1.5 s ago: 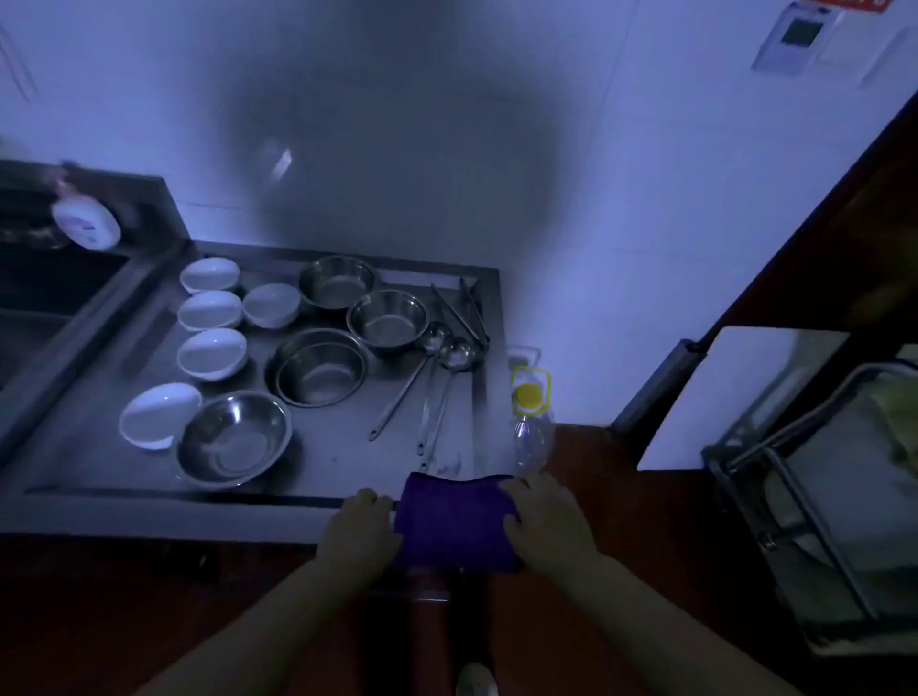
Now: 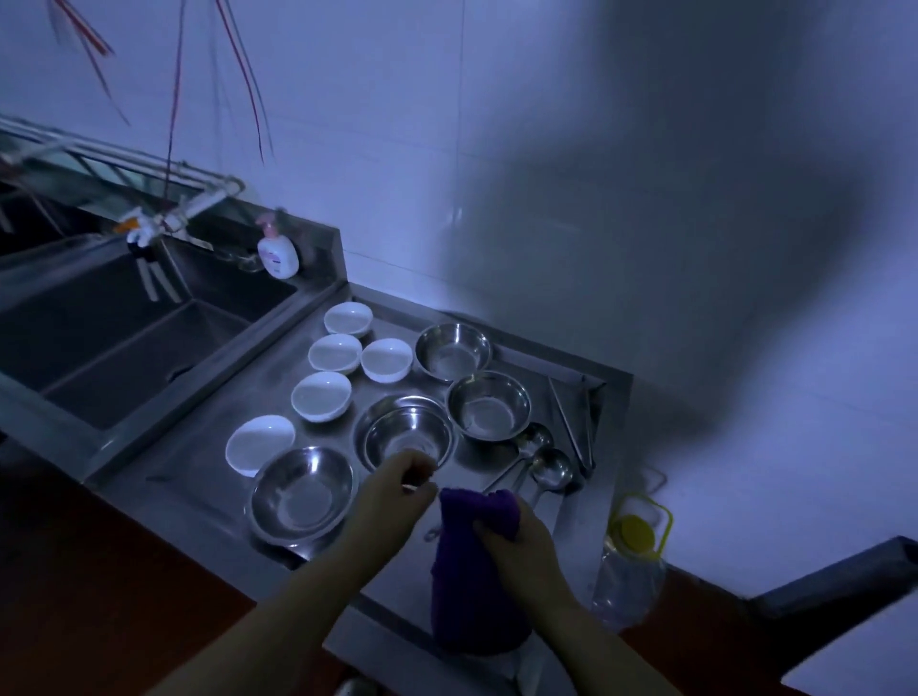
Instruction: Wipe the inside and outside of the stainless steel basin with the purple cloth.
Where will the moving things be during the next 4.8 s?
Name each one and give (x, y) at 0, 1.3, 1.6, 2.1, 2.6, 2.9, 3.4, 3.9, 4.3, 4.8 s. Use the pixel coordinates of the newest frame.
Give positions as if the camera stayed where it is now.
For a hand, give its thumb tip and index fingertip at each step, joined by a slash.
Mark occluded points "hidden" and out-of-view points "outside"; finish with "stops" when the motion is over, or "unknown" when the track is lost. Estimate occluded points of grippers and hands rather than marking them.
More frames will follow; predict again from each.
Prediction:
purple cloth: (473, 574) (442, 444) (440, 439) (470, 417) (330, 361) (354, 367) (363, 365) (344, 314) (368, 348) (336, 340)
stainless steel basin: (452, 352) (441, 336) (434, 312) (410, 379) (379, 334) (363, 329) (390, 337) (384, 291) (347, 318) (362, 317)
left hand: (432, 486)/(437, 469) (432, 363)/(430, 357) (415, 338)/(413, 343) (362, 387)/(381, 354) (323, 333)/(335, 323) (297, 330)/(310, 340) (331, 325)/(348, 327) (332, 317)/(343, 287) (303, 304)/(324, 284) (312, 311)/(329, 282)
right hand: (473, 522)/(477, 511) (451, 442)/(464, 419) (448, 427)/(463, 417) (489, 386)/(536, 387) (305, 392)/(320, 343) (353, 424)/(367, 383) (346, 415)/(348, 364) (329, 337)/(345, 311) (375, 365)/(360, 358) (331, 374)/(317, 340)

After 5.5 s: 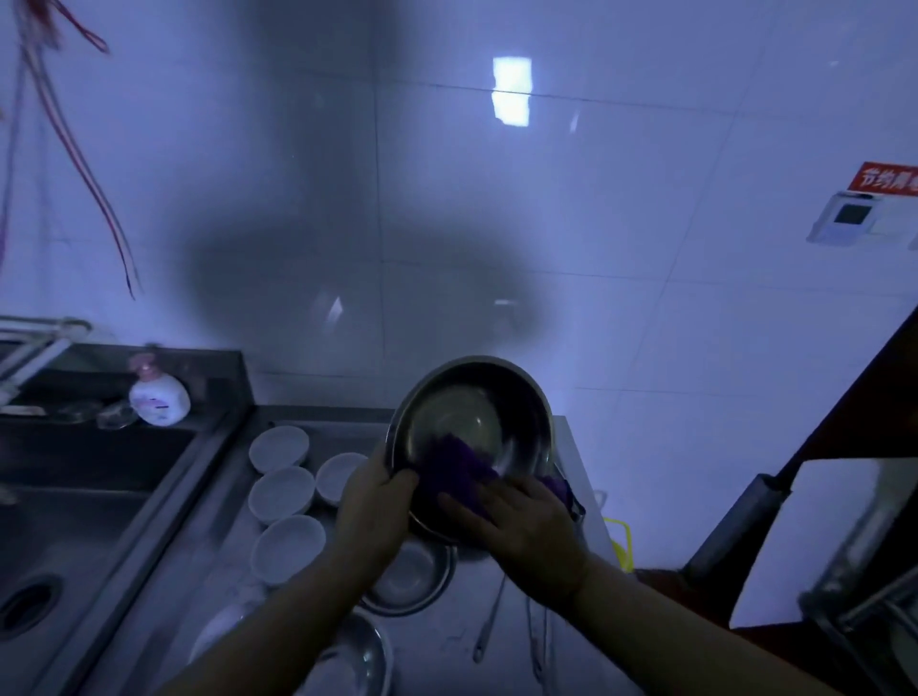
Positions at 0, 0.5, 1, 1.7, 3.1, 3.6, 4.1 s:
purple cloth: (456, 475) (463, 448) (478, 454) (508, 393) (472, 454) (498, 463) (570, 413)
stainless steel basin: (470, 442) (483, 411) (491, 418) (503, 444) (479, 421) (480, 425) (486, 438)
left hand: (413, 472)/(430, 463) (446, 468)/(439, 442) (449, 438)/(442, 410) (451, 449)/(468, 429) (422, 384)/(442, 386) (429, 403)/(410, 388) (446, 425)/(458, 452)
right hand: (473, 502)/(447, 487) (454, 498)/(443, 464) (487, 481)/(466, 471) (510, 458)/(483, 406) (486, 495)/(460, 466) (514, 484)/(499, 466) (562, 419)/(573, 374)

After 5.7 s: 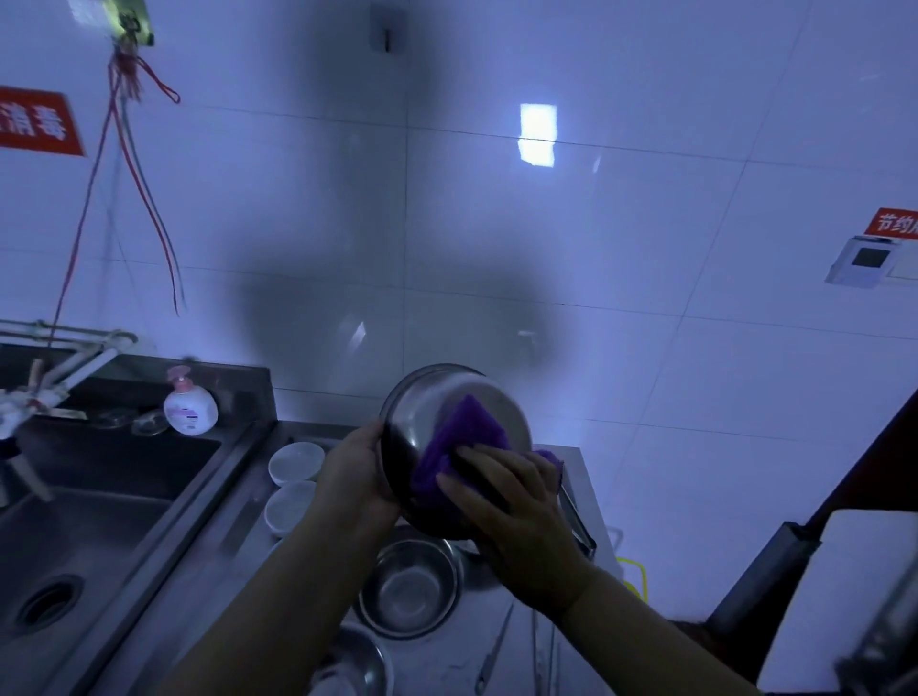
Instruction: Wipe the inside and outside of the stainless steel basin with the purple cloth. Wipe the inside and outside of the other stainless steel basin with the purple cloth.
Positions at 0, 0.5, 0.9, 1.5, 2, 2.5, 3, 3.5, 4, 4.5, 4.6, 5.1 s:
purple cloth: (462, 442) (364, 417) (327, 451) (275, 498) (234, 523) (205, 568) (225, 581) (337, 614) (402, 695) (454, 660) (467, 651) (466, 604)
stainless steel basin: (453, 445) (352, 484) (293, 499) (210, 521) (141, 477) (169, 476) (167, 486) stops
wide-rimmed stainless steel basin: (351, 664) (351, 664) (351, 664) (351, 664) (351, 664) (351, 664) (351, 664) (351, 664) (351, 664) (326, 693) (339, 662) (357, 565)
left hand: (401, 421)/(432, 426) (297, 455)/(321, 451) unknown
right hand: (457, 504)/(446, 468) (353, 454)/(349, 408) unknown

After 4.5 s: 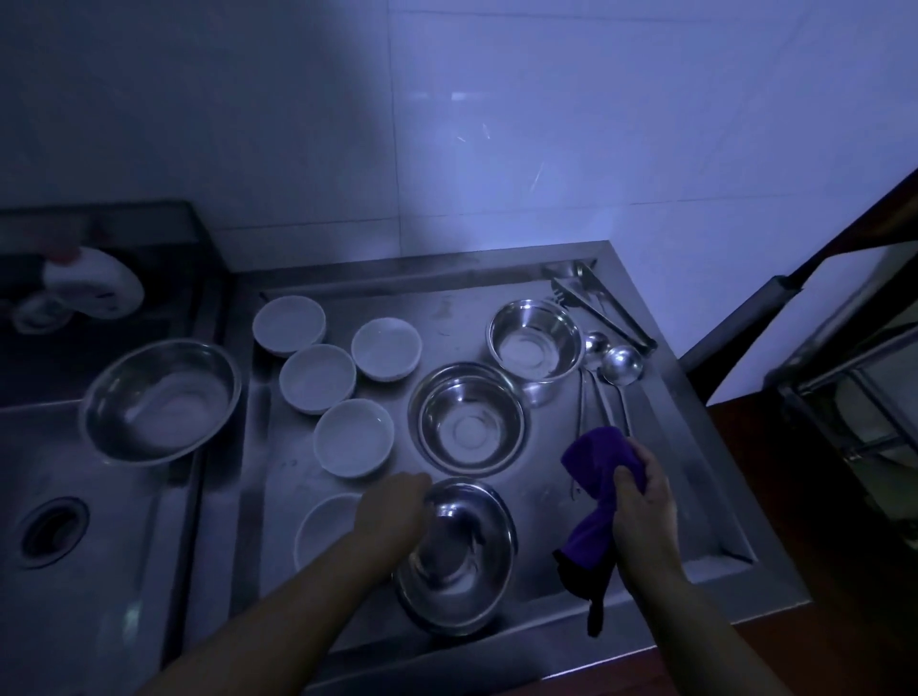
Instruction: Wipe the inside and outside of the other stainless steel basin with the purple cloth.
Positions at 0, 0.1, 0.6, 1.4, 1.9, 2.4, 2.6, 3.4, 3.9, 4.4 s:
purple cloth: (595, 505) (608, 495) (610, 458) (354, 393) (354, 331) (325, 363) (322, 310) (310, 311) (342, 330) (326, 378)
wide-rimmed stainless steel basin: (455, 555) (461, 530) (481, 454) (349, 330) (267, 358) (284, 348) (271, 268) (290, 244) (271, 314) (270, 363)
left hand: (436, 497)/(426, 499) (437, 479)/(429, 484) (412, 435)/(430, 394) (254, 357)/(270, 334) (181, 378)/(171, 413) (184, 358)/(203, 347) (190, 302)/(191, 271) (247, 356)/(242, 317) (167, 315)/(178, 282) (166, 376)/(192, 341)
right hand: (621, 470)/(624, 441) (633, 462)/(636, 433) (633, 417)/(636, 386) (282, 503)/(272, 396) (397, 367)/(345, 359) (357, 408)/(296, 395) (333, 352)/(285, 338) (287, 385)/(258, 339) (364, 365)/(312, 364) (348, 407)/(285, 411)

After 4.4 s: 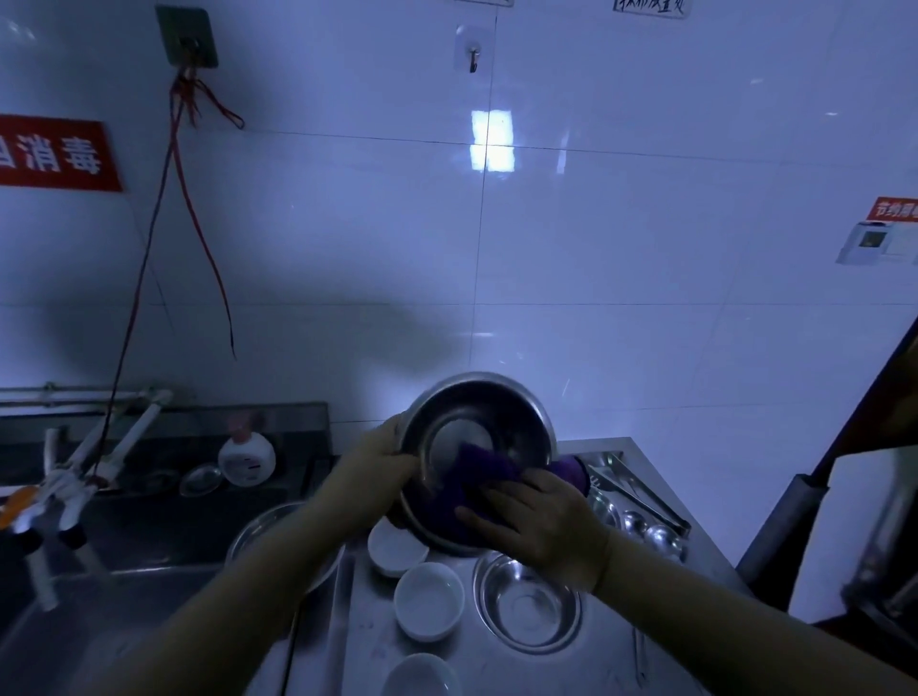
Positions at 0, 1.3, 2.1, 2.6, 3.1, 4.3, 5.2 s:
purple cloth: (478, 484) (450, 494) (447, 504) (481, 506) (517, 455) (510, 442) (480, 409)
wide-rimmed stainless steel basin: (475, 461) (444, 469) (444, 478) (460, 465) (458, 488) (462, 462) (466, 483)
left hand: (420, 471)/(441, 453) (388, 483)/(412, 451) (386, 479)/(419, 449) (452, 538)/(459, 476) (425, 483)/(441, 477) (401, 420)/(443, 428) (422, 414)/(439, 430)
right hand: (486, 503)/(459, 499) (503, 536)/(434, 500) (492, 556)/(437, 521) (494, 538)/(471, 512) (502, 452)/(516, 402) (518, 418)/(500, 380) (491, 413)/(466, 395)

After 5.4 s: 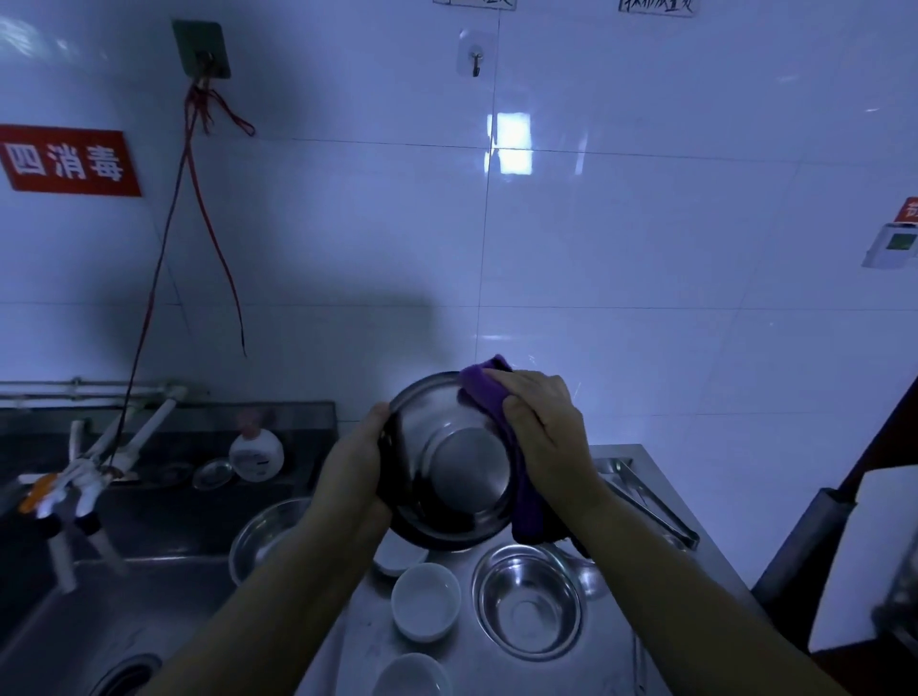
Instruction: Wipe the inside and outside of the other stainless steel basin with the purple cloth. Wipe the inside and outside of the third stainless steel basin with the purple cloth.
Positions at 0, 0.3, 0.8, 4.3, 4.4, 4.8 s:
purple cloth: (502, 423) (518, 463) (500, 449) hidden (694, 526) (692, 523)
wide-rimmed stainless steel basin: (452, 461) (453, 457) (476, 477) (363, 508) stops
small stainless steel basin: (593, 521) (593, 521) (593, 521) hidden (629, 484) (623, 493)
left hand: (394, 403)/(418, 414) (396, 419)/(429, 417) (440, 459)/(458, 463) unknown
right hand: (513, 393)/(485, 370) (536, 440)/(530, 403) (498, 464)/(498, 433) unknown

